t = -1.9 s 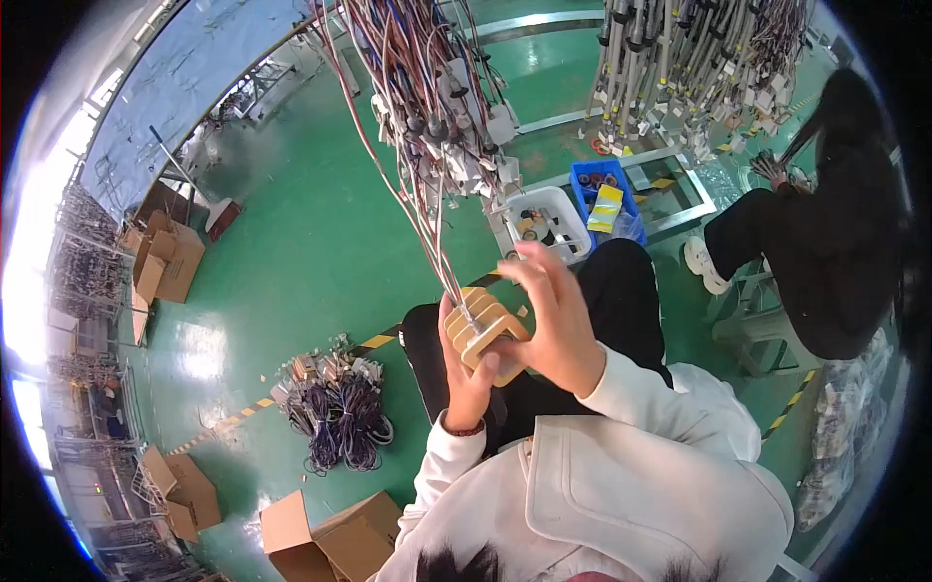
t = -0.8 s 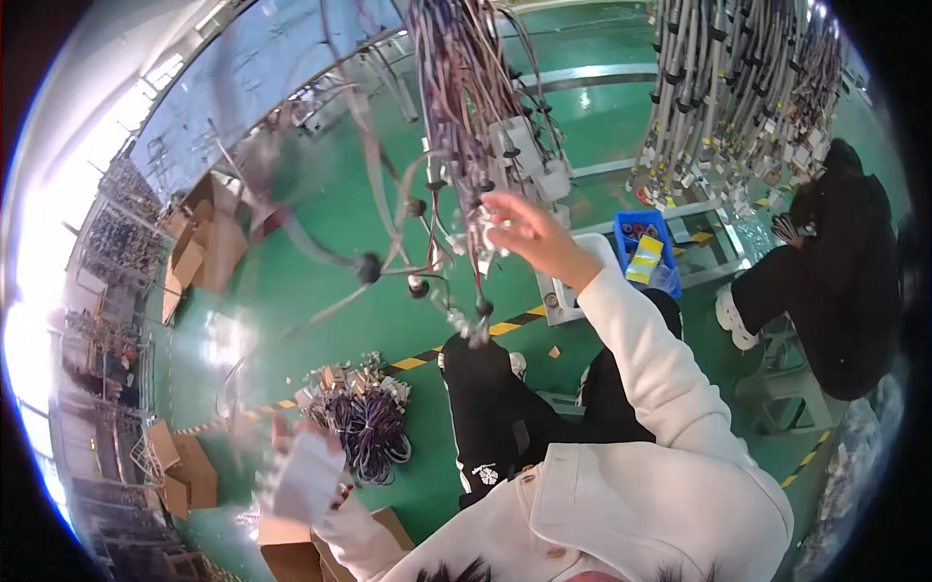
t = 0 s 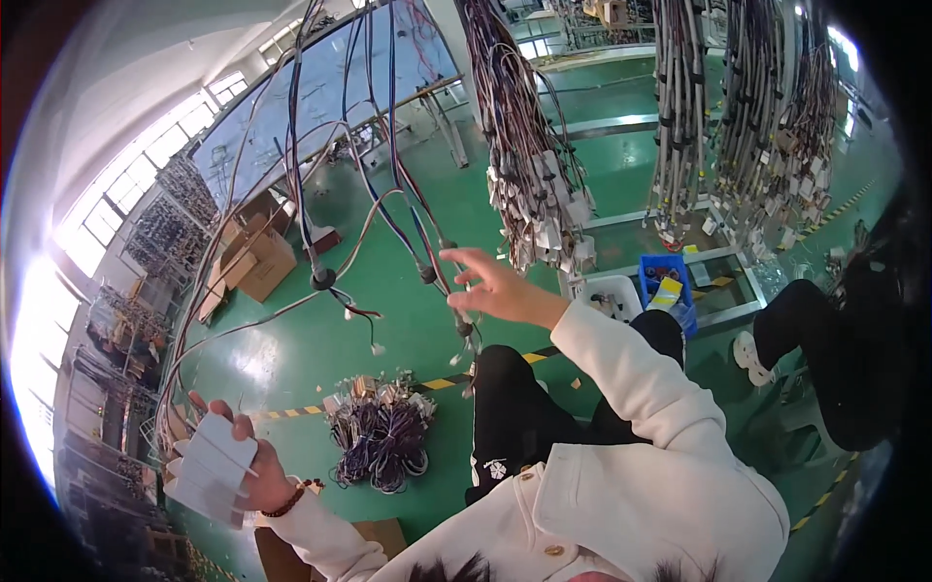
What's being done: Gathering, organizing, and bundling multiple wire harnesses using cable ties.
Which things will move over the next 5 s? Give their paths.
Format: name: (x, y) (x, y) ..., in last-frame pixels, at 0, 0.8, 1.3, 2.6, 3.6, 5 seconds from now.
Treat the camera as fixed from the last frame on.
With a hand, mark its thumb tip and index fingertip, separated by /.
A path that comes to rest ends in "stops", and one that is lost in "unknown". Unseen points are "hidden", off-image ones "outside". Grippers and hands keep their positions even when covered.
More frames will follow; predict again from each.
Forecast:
bundle of multicolored wire harnesses with square housings: (208, 458) (267, 387) (282, 381) (304, 379) (505, 358) (527, 339)
single wire harness with white square housing: hidden (559, 243) (552, 261) (528, 68) (561, 361) (542, 352)
left hand: (187, 473)/(197, 394) (244, 401)/(267, 342) (260, 409)/(277, 344) (268, 396)/(294, 343) (522, 382)/(479, 332) (522, 354)/(511, 313)
right hand: (452, 300)/(446, 255) (568, 233)/(565, 224) (571, 251)/(563, 252) (539, 72)/(543, 70) (554, 396)/(572, 322) (570, 380)/(559, 366)

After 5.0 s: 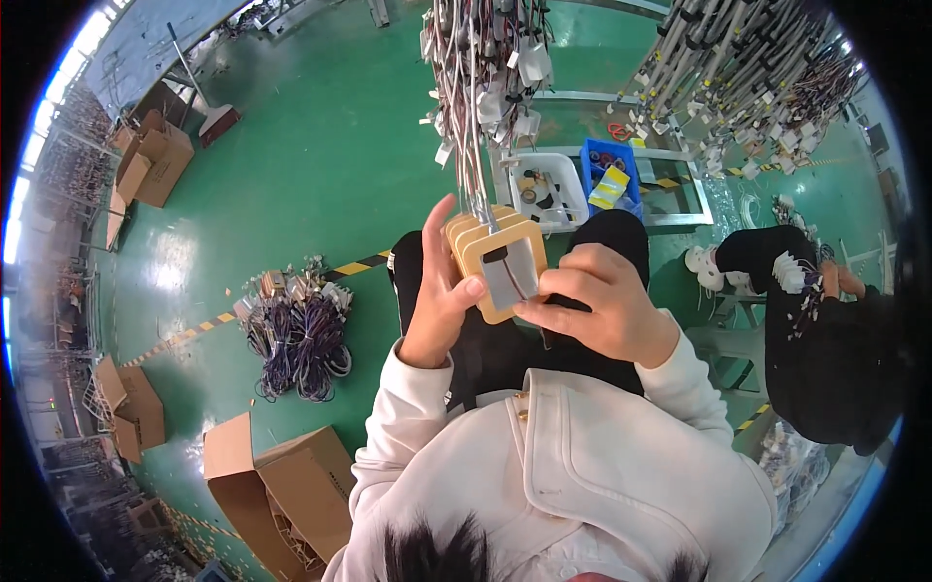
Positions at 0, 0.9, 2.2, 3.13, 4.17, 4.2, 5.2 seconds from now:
bundle of multicolored wire harnesses with square housings: (485, 250) (498, 272) (463, 269) (243, 169) (29, 261) (25, 247) (469, 188)
single wire harness with white square housing: (507, 271) (520, 300) hidden hidden hidden hidden hidden
left hand: (484, 280)/(452, 202) (518, 343)/(452, 231) (461, 160)/(477, 143) (241, 185)/(268, 207) unknown
right hand: (546, 312)/(537, 297) (507, 310)/(526, 201) (475, 320)/(476, 245) outside (410, 30)/outside (402, 15)/outside (511, 205)/(450, 184)

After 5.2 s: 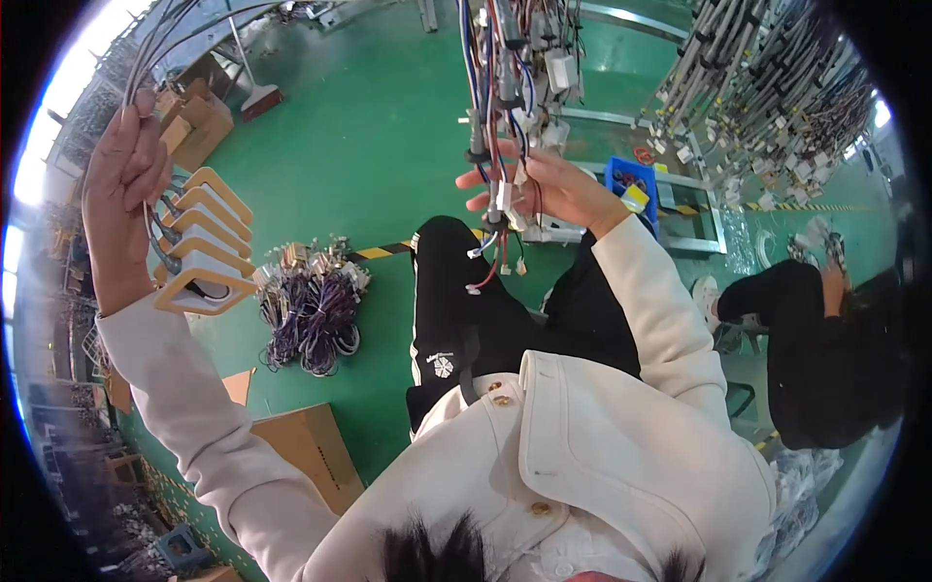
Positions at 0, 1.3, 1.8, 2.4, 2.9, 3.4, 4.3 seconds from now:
bundle of multicolored wire harnesses with square housings: (498, 124) (539, 109) (543, 108) (547, 104) (528, 102) (504, 110) (480, 104)
left hand: (135, 103)/(164, 97) (568, 130)/(568, 137) (564, 135)/(566, 141) (565, 136)/(566, 140) (547, 116)/(551, 127) (522, 93)/(526, 108) (473, 76)/(482, 89)
right hand: (532, 157)/(483, 143) (622, 195)/(573, 183) (612, 202)/(572, 190) (621, 210)/(569, 199) (601, 207)/(551, 197) (570, 229)/(525, 239) (587, 301)/(560, 264)

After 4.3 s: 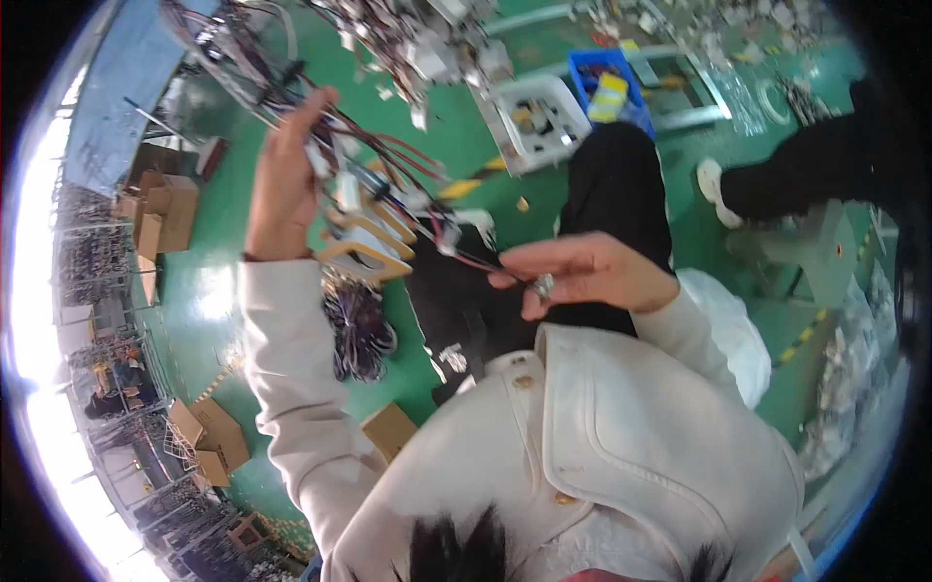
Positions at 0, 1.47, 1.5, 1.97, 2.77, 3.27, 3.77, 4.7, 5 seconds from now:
bundle of multicolored wire harnesses with square housings: (328, 131) outside outside hidden hidden hidden hidden hidden hidden
left hand: (314, 96)/(337, 97) (236, 14)/(287, 17) (229, 6)/(275, 14) unknown
right hand: (557, 293)/(512, 258) outside outside/(156, 1) unknown

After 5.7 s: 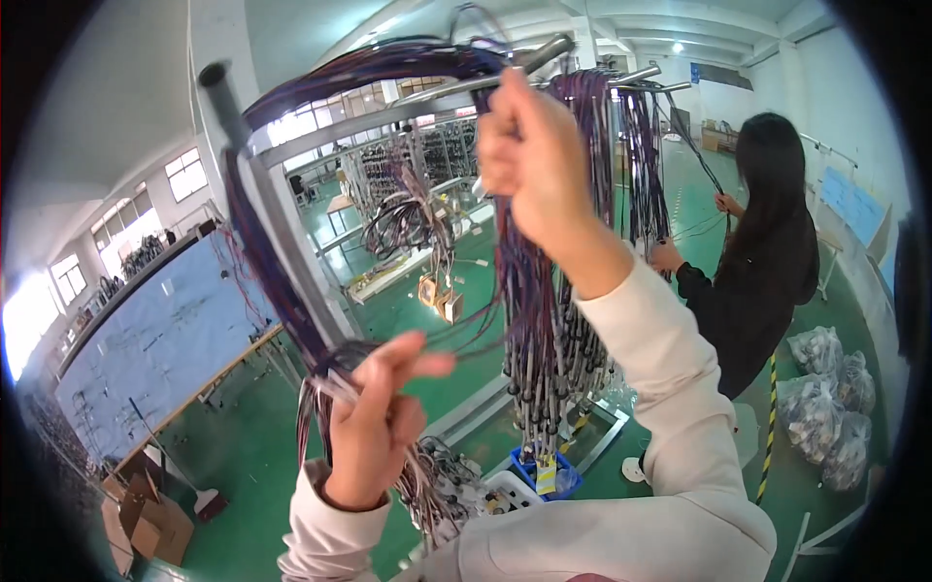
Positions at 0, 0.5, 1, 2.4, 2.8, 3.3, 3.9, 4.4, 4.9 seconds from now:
bundle of multicolored wire harnesses with square housings: (422, 342) (440, 158) (433, 92) (479, 98) (573, 64) (471, 261) outside outside outside
left hand: (374, 363)/(413, 340) (498, 144)/(510, 184) (518, 71)/(505, 127) outside (628, 82)/(617, 138) (277, 381)/(305, 392) outside outside outside
right hand: (516, 71)/(516, 126) (448, 58)/(447, 110) (454, 59)/(425, 3) outside (706, 36)/(701, 28) (620, 239)/(616, 243) (596, 563)/(589, 564) (550, 457)/(560, 460) (693, 429)/(673, 424)

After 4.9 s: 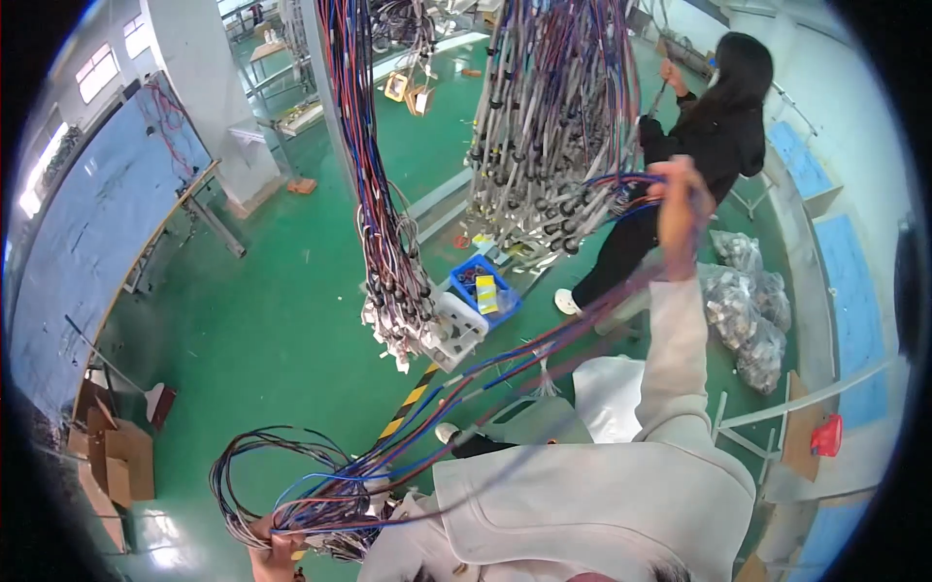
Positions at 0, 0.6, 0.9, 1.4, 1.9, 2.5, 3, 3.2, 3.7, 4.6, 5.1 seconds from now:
bundle of multicolored wire harnesses with square housings: (466, 400) outside (486, 510) (585, 392) outside (432, 462) (332, 467) (343, 454) (308, 467) (301, 503) (317, 503)
left hand: (271, 540)/(282, 528) (302, 557)/(315, 556) (300, 556)/(311, 552) (348, 496)/(355, 498) (381, 530)/(389, 520) (283, 501)/(304, 496) (224, 483)/(237, 505) (216, 487)/(231, 511) (204, 504)/(220, 530) (268, 521)/(276, 544) (299, 517)/(299, 523)
right hand: (680, 169)/(660, 170) (825, 341)/(794, 359) (741, 222)/(704, 236) unknown

